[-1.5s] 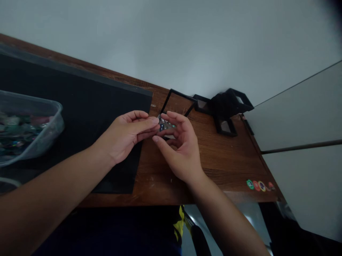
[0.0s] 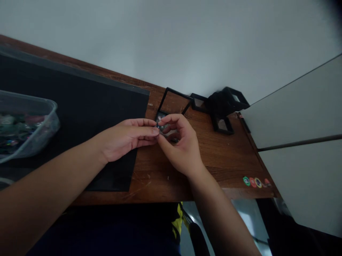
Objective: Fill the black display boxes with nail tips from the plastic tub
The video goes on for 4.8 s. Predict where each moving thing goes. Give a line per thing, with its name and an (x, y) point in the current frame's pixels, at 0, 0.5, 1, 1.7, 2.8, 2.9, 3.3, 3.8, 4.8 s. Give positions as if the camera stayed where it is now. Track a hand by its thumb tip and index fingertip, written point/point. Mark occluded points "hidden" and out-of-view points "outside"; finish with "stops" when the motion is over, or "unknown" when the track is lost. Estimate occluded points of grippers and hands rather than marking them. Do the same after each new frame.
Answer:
small gray nail tip: hidden hidden hidden (161, 124) hidden hidden (157, 135) (158, 136) (180, 120)
left hand: (161, 130)/(160, 125) (163, 139)/(159, 137) (165, 150)/(167, 150) (164, 124)/(158, 130) (159, 122)/(160, 111) (158, 123)/(161, 114) (161, 128)/(166, 119) (162, 126)/(164, 121) (149, 106)/(156, 118)
right hand: (159, 136)/(161, 123) (178, 118)/(183, 112) (172, 123)/(177, 116) (168, 130)/(175, 114) (160, 135)/(173, 104) (158, 137)/(170, 108) (155, 146)/(162, 118) (156, 145)/(157, 123) (177, 126)/(186, 110)

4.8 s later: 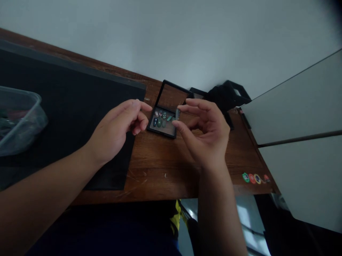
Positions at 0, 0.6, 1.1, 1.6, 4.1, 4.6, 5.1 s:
small gray nail tip: (177, 114) (171, 124) (167, 125) (164, 127) hidden hidden hidden
left hand: (143, 99)/(152, 112) (137, 91)/(145, 107) (137, 91)/(145, 106) (138, 93)/(148, 112) unknown
right hand: (175, 121)/(184, 103) (169, 130)/(171, 120) (163, 131)/(168, 120) (160, 134)/(167, 118) (157, 129)/(154, 121) (155, 131)/(154, 121) (154, 132)/(152, 125)

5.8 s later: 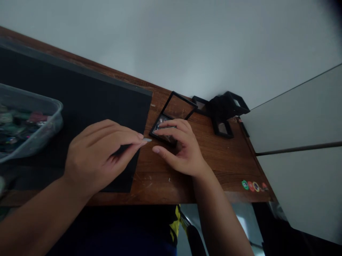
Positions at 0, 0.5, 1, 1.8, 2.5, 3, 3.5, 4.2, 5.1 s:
shiny silver nail tip: (146, 141) (152, 152) (157, 156) (154, 152) (153, 151) (153, 152) (150, 139) (147, 144) (181, 132)
left hand: (139, 142)/(141, 143) (141, 153)/(145, 157) (149, 161)/(150, 164) (147, 147)/(143, 151) (148, 154)/(149, 161) (146, 153)/(145, 166) (144, 145)/(143, 153) (146, 148)/(134, 164) (148, 150)/(135, 164)
right hand: (153, 148)/(155, 136) (154, 156)/(152, 152) (152, 166)/(153, 158) (152, 161)/(154, 152) (152, 158)/(148, 149) (153, 156)/(148, 146) (153, 151)/(151, 143) (147, 156)/(147, 141) (179, 135)/(180, 131)

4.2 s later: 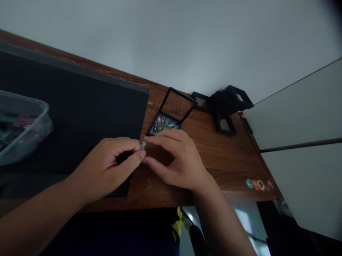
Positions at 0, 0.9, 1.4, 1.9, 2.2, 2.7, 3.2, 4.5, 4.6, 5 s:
black hinged display box with clear window: (169, 117) (169, 117) (169, 117) (169, 117) (169, 117) (169, 117) (169, 117) (159, 137) (159, 137) (161, 135)
shiny silver nail tip: (144, 145) (180, 130) (175, 132) (175, 135) (174, 135) (175, 133) (172, 135) hidden hidden hidden
right hand: (143, 158)/(144, 142) (178, 134)/(179, 130) (174, 139)/(175, 134) (173, 141)/(175, 137) (173, 140)/(174, 135) (175, 136)/(176, 131) (204, 108)/(208, 91) (167, 152)/(165, 132) (165, 150)/(165, 128) (160, 149)/(166, 117)

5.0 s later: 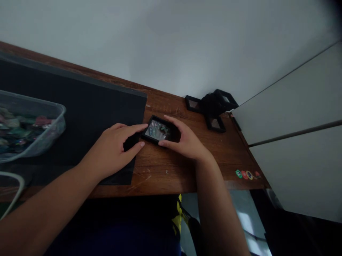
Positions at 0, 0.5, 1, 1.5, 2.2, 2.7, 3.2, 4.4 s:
black hinged display box with clear window: (159, 132) (158, 134) (155, 140) (156, 140) (146, 136) (182, 116) (210, 144) (217, 144)
left hand: (144, 141)/(148, 126) (146, 143)/(148, 136) (146, 146)/(140, 131) (144, 144)/(140, 127) (147, 139)/(145, 134) (139, 129)/(138, 124) (139, 136)/(139, 139) (146, 139)/(137, 121)
right hand: (159, 144)/(162, 116) (158, 147)/(159, 121) (157, 157)/(155, 126) (158, 159)/(156, 117) (151, 141)/(148, 129) (187, 119)/(185, 116) (215, 142)/(212, 135) (223, 139)/(227, 136)

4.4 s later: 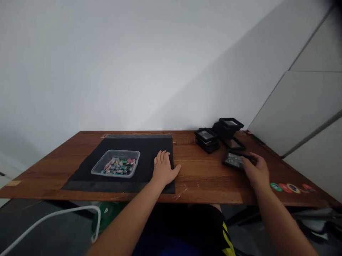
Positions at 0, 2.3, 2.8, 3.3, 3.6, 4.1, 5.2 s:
black hinged display box with clear window: (238, 161) (230, 162) stops
black hinged display box with clear window: (206, 134) (206, 134) (206, 134) (206, 134) (206, 134) (205, 134) (183, 134)
left hand: (178, 165)/(170, 154) (181, 155)/(170, 149) (181, 156)/(169, 149) (182, 155)/(170, 148) (184, 152)/(171, 145) (181, 142)/(172, 137) (177, 131)/(180, 132)

